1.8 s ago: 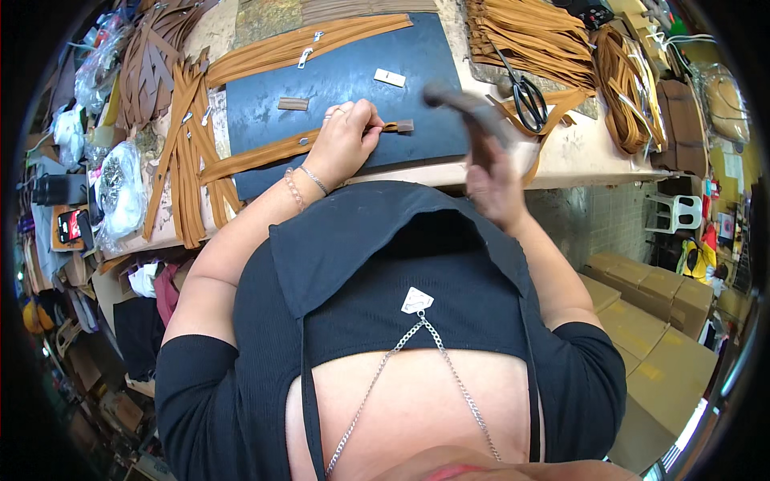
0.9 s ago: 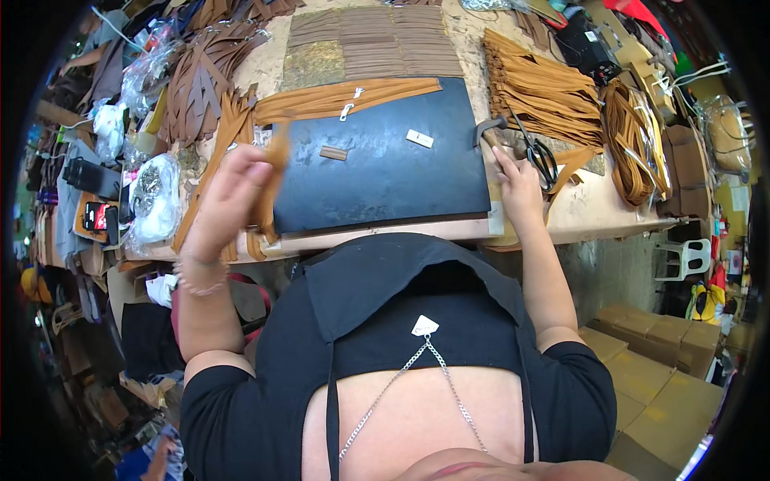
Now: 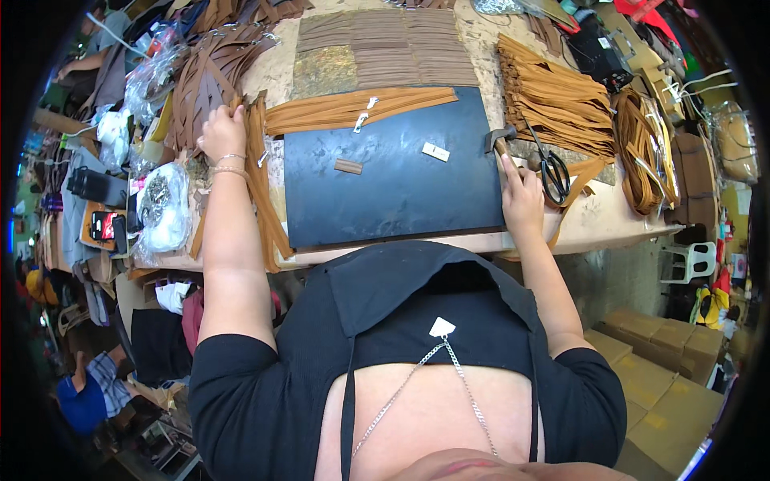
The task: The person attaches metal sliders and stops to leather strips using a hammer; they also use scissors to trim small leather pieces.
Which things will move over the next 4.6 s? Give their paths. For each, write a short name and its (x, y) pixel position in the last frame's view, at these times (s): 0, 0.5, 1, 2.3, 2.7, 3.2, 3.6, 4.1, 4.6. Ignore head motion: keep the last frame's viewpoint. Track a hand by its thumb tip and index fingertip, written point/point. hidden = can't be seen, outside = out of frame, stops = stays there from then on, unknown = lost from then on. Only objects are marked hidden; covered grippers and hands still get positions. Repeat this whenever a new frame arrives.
tan zipper strip: (362, 114) (376, 112) (382, 118) (359, 206) (359, 206) (358, 211) (354, 209) (355, 211) (363, 211)
small brown leather tab: hidden hidden hidden (364, 170) (439, 171) (446, 192) stops
small brown leather tab: (348, 166) (348, 166) (348, 166) (361, 168) (396, 172) (379, 170) stops
left hand: (242, 113)/(230, 116) (373, 112)/(365, 108) (385, 130)/(372, 125) (350, 181)/(343, 173) (392, 170)/(394, 167) (421, 214)/(431, 196) (421, 212)/(432, 197) (434, 190)/(434, 183) (431, 202)/(423, 198)
right hand: (509, 185)/(504, 156) (420, 167)/(404, 139) (384, 160)/(376, 119) (365, 181)/(369, 167) (442, 171)/(441, 170) (450, 187)/(449, 180) (447, 190)/(454, 188) (456, 196)/(457, 190) (445, 203)/(447, 199)

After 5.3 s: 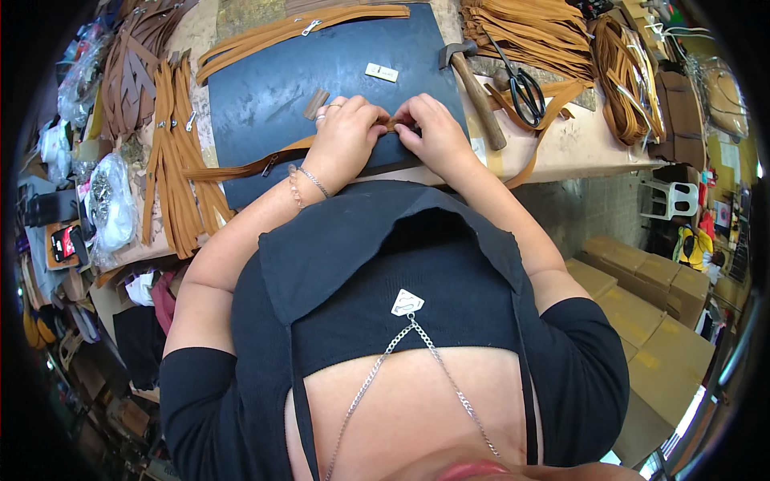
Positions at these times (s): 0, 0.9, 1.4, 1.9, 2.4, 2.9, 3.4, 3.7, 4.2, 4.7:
wooden-handled hammer: (474, 91) (474, 91) (474, 91) (474, 91) (474, 91) (474, 91) (521, 104) (464, 126) (477, 95) (466, 77)
tan zipper strip: (286, 150) (298, 146) (296, 142) (285, 142) (283, 141) (288, 149) (289, 174) (289, 170) (202, 220) (138, 157)
left hand: (380, 129)/(382, 117) (375, 133)/(379, 127) (367, 134)/(390, 127) (368, 136)/(379, 128) (374, 136)/(379, 129) (389, 128)/(380, 126) (376, 127)/(387, 108) (376, 124)/(376, 105) (304, 138)/(303, 137) (119, 104)/(122, 96)
right hand: (399, 128)/(403, 122) (400, 131)/(398, 125) (416, 126)/(417, 115) (401, 126)/(397, 123) (397, 127)/(398, 123) (425, 114)/(429, 111) (489, 148)/(504, 112) (461, 171)/(469, 139) (478, 126)/(487, 94) (470, 112)/(467, 87)

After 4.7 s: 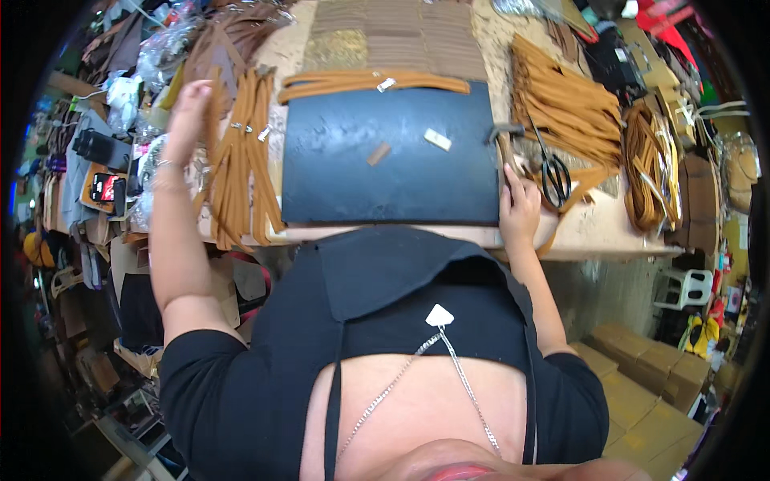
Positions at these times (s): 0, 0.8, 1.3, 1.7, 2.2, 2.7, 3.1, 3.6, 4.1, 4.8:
tan zipper strip: (375, 82) (404, 87) (400, 159) (360, 181) (327, 178) (333, 183) (331, 184) (332, 183) (336, 178) (330, 185)
small brown leather tab: (379, 154) (379, 154) (379, 154) (379, 154) (390, 157) (431, 175) (430, 177) (431, 176) (436, 178) (426, 179)
left hand: (206, 91)/(209, 84) (409, 87)/(409, 82) (369, 170)/(380, 157) (300, 166)/(294, 158) (374, 196)/(370, 187) (410, 199)/(420, 182) (410, 197)/(421, 182) (421, 183)/(425, 173) (423, 183)/(426, 172) (414, 187)/(411, 182)
right hand: (505, 188)/(506, 166) (410, 156)/(409, 119) (404, 146)/(392, 132) (430, 188)/(433, 179) (405, 163)/(398, 155) (440, 174)/(445, 169) (435, 175)/(439, 173) (442, 174)/(447, 166) (453, 176)/(454, 165) (430, 188)/(434, 181)

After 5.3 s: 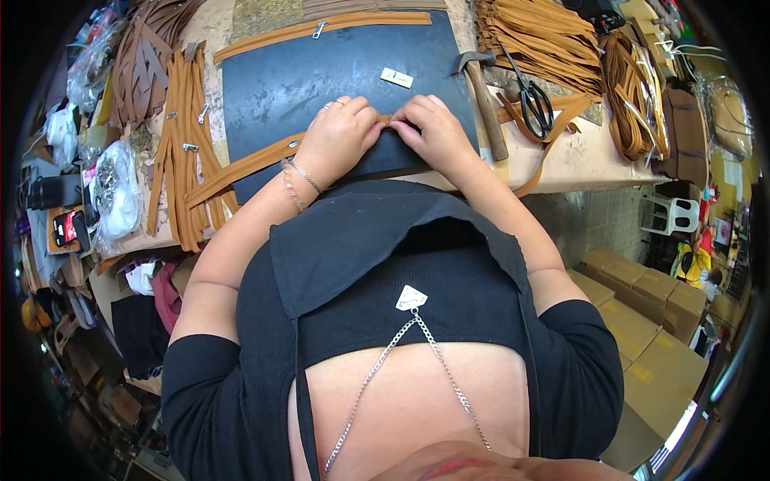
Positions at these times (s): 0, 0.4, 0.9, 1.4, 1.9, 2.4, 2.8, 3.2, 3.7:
wooden-handled hammer: (484, 102) (484, 102) (484, 102) (484, 102) (484, 102) (484, 102) (484, 102) (484, 92) (433, 146)
right hand: (395, 128)/(398, 123) (395, 126)/(400, 120) (398, 127)/(398, 121) (412, 121)/(413, 112) (399, 123)/(395, 118) (396, 124)/(398, 119) (399, 126)/(405, 123) (483, 110)/(491, 85) (446, 169)/(448, 132)

